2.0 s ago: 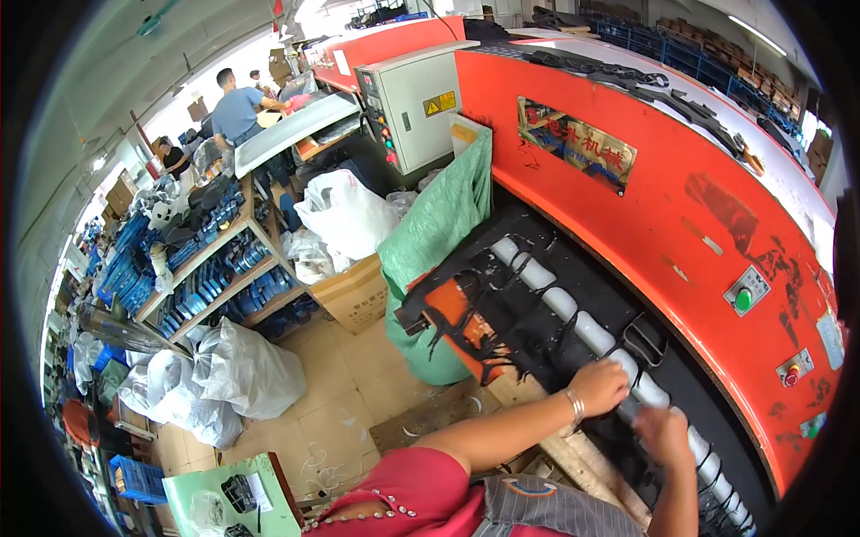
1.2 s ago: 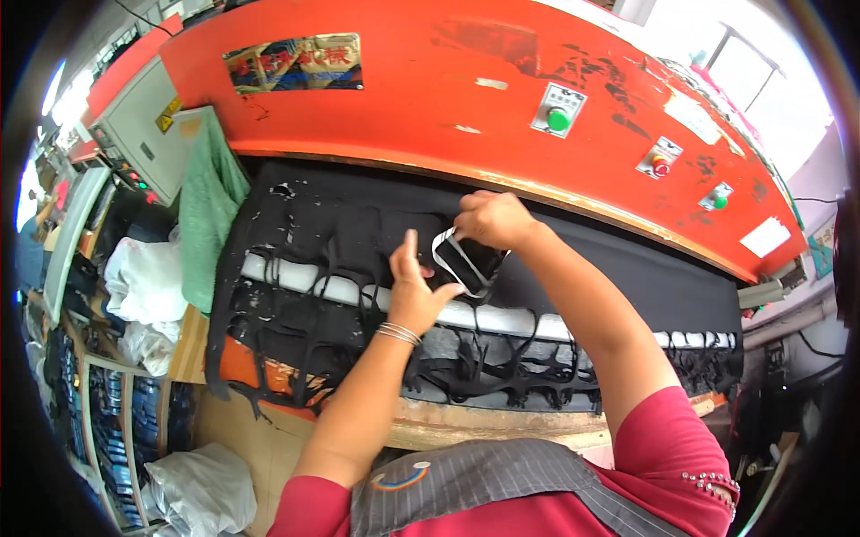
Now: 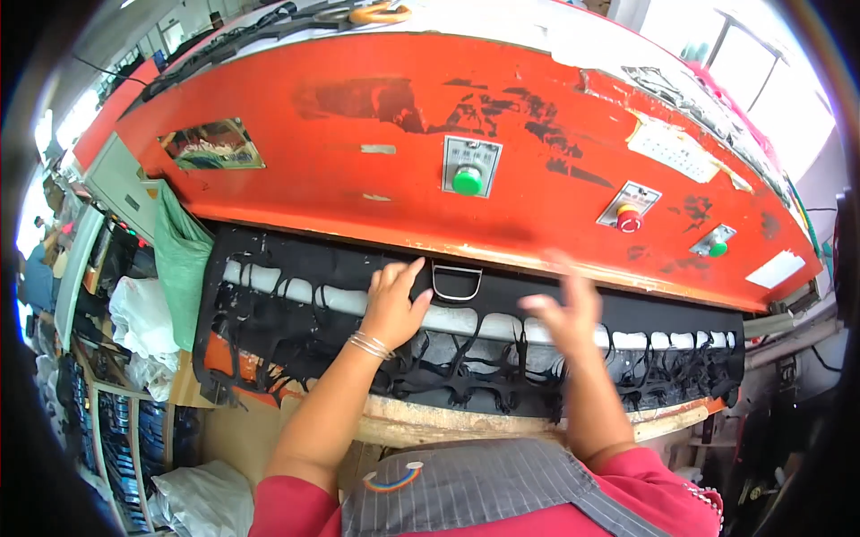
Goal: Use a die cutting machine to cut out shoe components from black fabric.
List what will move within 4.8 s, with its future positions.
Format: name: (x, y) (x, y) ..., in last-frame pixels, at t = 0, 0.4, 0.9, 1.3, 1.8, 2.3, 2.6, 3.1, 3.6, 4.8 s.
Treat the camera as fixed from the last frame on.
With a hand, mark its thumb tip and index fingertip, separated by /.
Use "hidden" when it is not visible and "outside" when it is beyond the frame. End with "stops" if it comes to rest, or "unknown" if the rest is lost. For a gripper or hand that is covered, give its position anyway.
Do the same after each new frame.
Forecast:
metal cutting die: (457, 278) (457, 278) (457, 278) (457, 278) (486, 306) (478, 267) (534, 293) (519, 299) (526, 305) (526, 305)
sliding press table with wooden edge: (464, 349) (494, 327) (494, 333) (469, 336) (494, 368) stops
left hand: (435, 296)/(434, 268) (550, 220)/(534, 235) (523, 365)/(511, 367) (496, 397)/(477, 399) (487, 326)/(477, 327) (478, 314)/(461, 281) (490, 327)/(495, 312) (470, 333)/(479, 317) (440, 214)/(435, 222) (521, 366)/(511, 357)
right hand: (517, 309)/(540, 259) (771, 232)/(783, 226) (557, 393)/(555, 364) (532, 426)/(534, 408) (479, 278)/(438, 273) (489, 231)/(491, 222) (548, 289)/(557, 260) (511, 346)/(530, 306) (737, 244)/(757, 233) (548, 369)/(547, 350)

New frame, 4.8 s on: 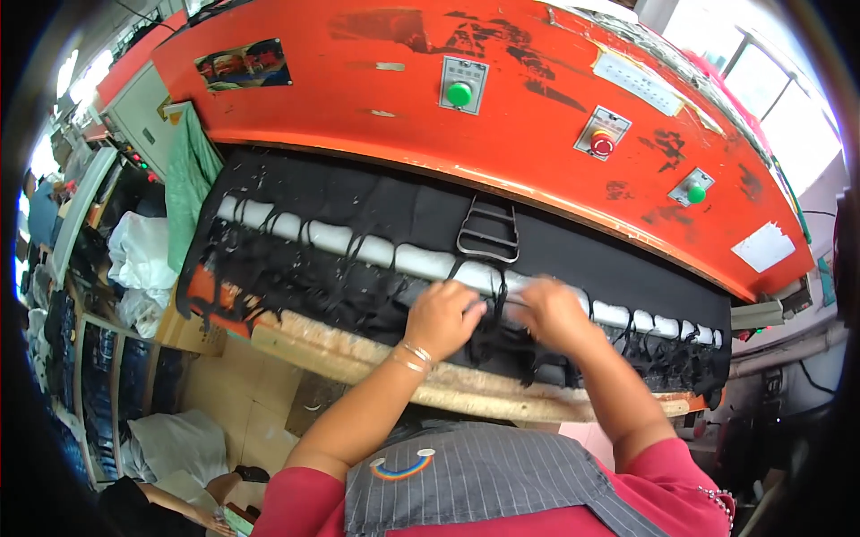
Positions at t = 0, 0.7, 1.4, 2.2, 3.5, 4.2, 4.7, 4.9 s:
metal cutting die: (490, 228) (503, 252) (536, 266) (538, 262) (564, 290) (557, 330) (588, 328) (626, 319)
left hand: (487, 311)/(477, 302) (490, 259)/(478, 261) (513, 314)/(504, 288) (425, 137)/(414, 152) (591, 319)/(582, 307) (579, 349)/(559, 326) (559, 353)/(540, 327) (583, 337)/(562, 304)
right hand: (515, 316)/(514, 297) (477, 236)/(462, 225) (557, 270)/(569, 251) (732, 204)/(753, 194) (589, 270)/(553, 261) (535, 301)/(532, 294) (507, 325)/(499, 310) (563, 321)/(558, 304)

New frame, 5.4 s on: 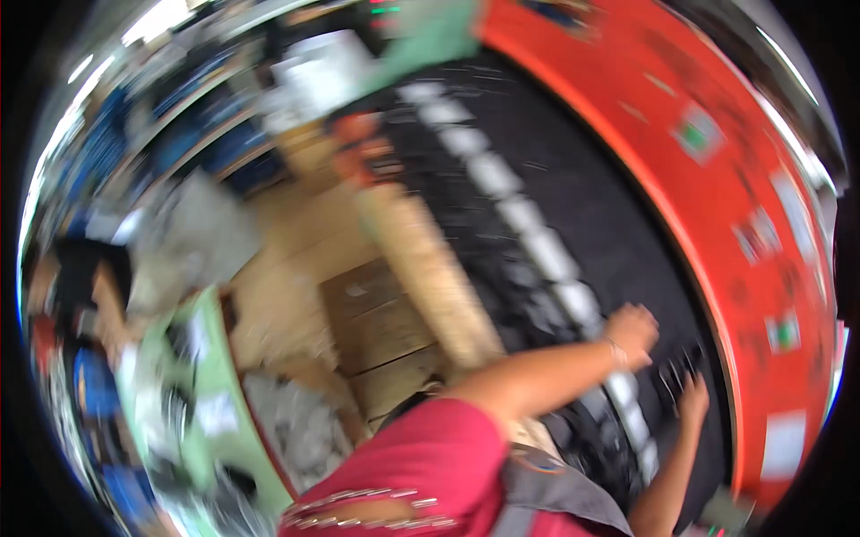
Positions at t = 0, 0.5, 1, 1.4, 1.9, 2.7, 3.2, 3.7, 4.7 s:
metal cutting die: (680, 380) (698, 339) (690, 323) (732, 326) (732, 326) (732, 326) (703, 370) (687, 347) (697, 376)
sliding press table with wooden edge: (537, 295) (537, 295) (537, 295) (537, 295) (537, 295) (664, 276) (613, 289) stops
left hand: (642, 359)/(646, 332) (666, 322)/(675, 315) (661, 313)/(671, 312) (712, 260)/(715, 255) (699, 294)/(687, 295) (667, 385)/(658, 375) (683, 385)/(687, 374) (680, 358)/(695, 319) (673, 371)/(684, 365)
right hand: (688, 371)/(695, 365) (675, 363)/(691, 360) (665, 350)/(684, 349) (741, 343)/(760, 343) (735, 357)/(749, 346) (669, 412)/(680, 395) (695, 375)/(697, 339) (697, 334)/(702, 326) (663, 401)/(694, 387)

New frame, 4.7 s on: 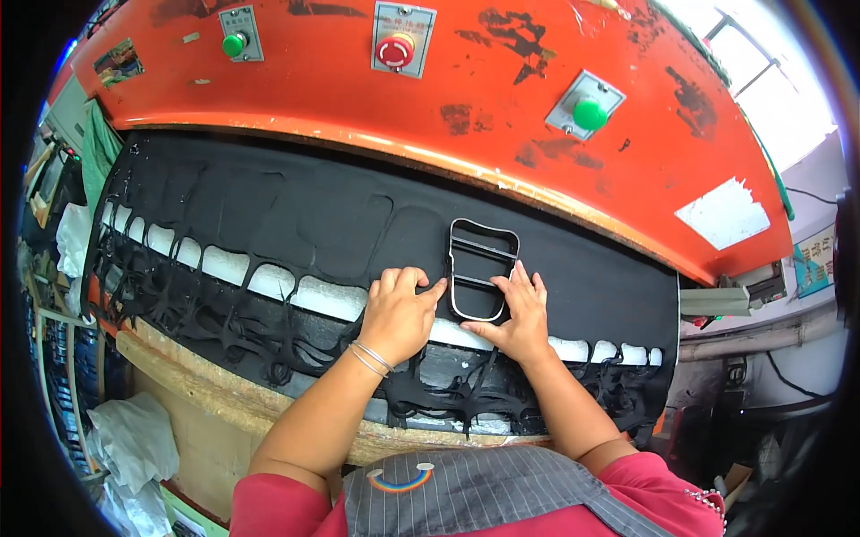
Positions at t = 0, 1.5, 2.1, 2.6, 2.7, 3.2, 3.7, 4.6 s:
metal cutting die: (482, 271) (489, 210) (485, 254) (526, 274) (531, 274) (527, 272) (533, 226) (533, 226)
sliding press table with wooden edge: (336, 329) (383, 266) (427, 323) (427, 323) (427, 323) (427, 323) (427, 323) (501, 285)
left hand: (432, 306)/(444, 283) (444, 360)/(425, 361) (494, 282)/(480, 253) (492, 313)/(499, 291) (491, 314)/(498, 291) (486, 310)/(496, 285) (204, 77)/(185, 50) (505, 376)/(488, 372)
right hand: (465, 330)/(497, 278) (487, 394)/(486, 366) (459, 228)/(457, 222) (546, 293)/(558, 261) (539, 310)/(560, 269) (520, 321)/(544, 285) (590, 147)/(622, 139) (524, 399)/(529, 374)

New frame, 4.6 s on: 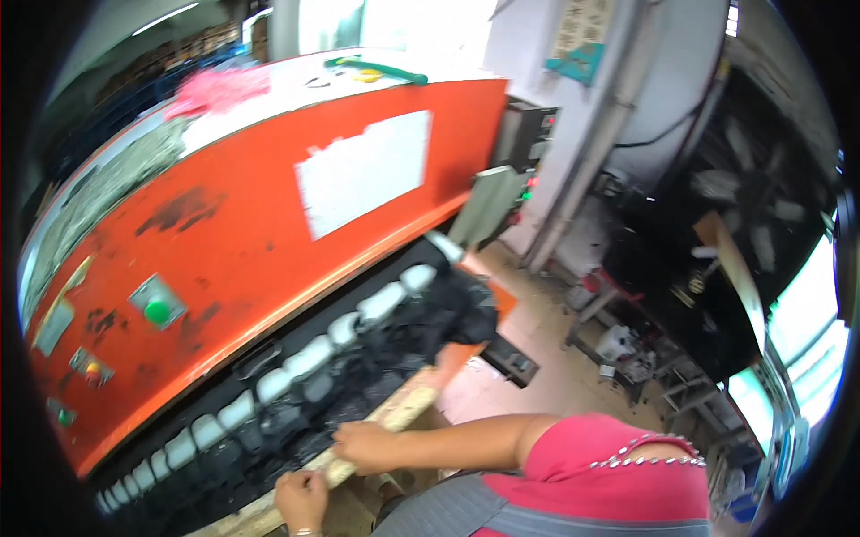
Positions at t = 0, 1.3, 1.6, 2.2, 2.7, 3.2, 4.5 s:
metal cutting die: (257, 360) (338, 347) (344, 349) (321, 321) (321, 321) (321, 321) (384, 325)
sliding press table with wooden edge: (289, 409) (290, 468) (290, 468) (290, 468) (258, 403) (280, 438) (301, 451)
left hand: (324, 470)/(318, 473) (340, 397)/(327, 380) (338, 400)/(323, 381) (89, 379)/(74, 383) (310, 424)/(308, 425) (354, 414)/(344, 422) (376, 381)/(364, 361)
right hand: (369, 468)/(352, 451) (352, 374)/(341, 329) (360, 391)/(347, 350) (185, 295)/(189, 268) (365, 423)/(353, 395) (367, 394)/(353, 384) (404, 359)/(398, 328)

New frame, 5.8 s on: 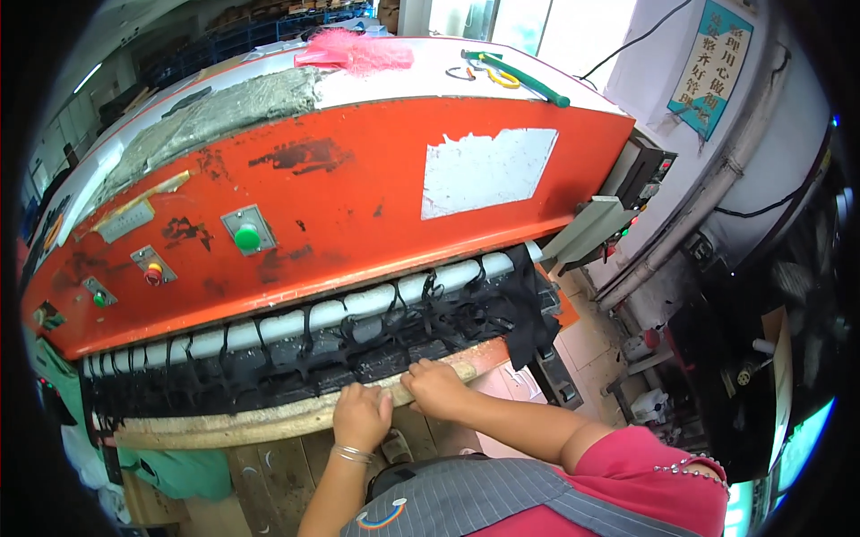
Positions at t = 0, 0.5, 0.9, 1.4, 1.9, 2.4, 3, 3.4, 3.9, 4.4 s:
metal cutting die: hidden (405, 261) (408, 279) (450, 263) (447, 262) (461, 265) (459, 260) (458, 257) (457, 254) (459, 241)
sliding press table with wooden edge: (316, 356) (328, 370) (328, 370) (328, 370) (328, 370) (328, 370) (328, 370) (342, 354) (350, 368) (350, 368)
left hand: (386, 396)/(378, 392) (404, 335)/(395, 336) (405, 295)/(400, 294) (424, 308)/(409, 289) (425, 308)/(410, 287) (179, 319)/(154, 318) (301, 395)/(295, 385) (393, 397)/(381, 398) (455, 295)/(451, 288) (453, 295)/(450, 292)
right hand: (417, 409)/(411, 386) (410, 298)/(403, 290) (400, 281)/(378, 272) (459, 256)/(466, 237) (459, 301)/(463, 264) (385, 309)/(383, 259) (390, 405)/(384, 372) (425, 400)/(418, 384) (433, 266)/(414, 268) (443, 268)/(420, 266)

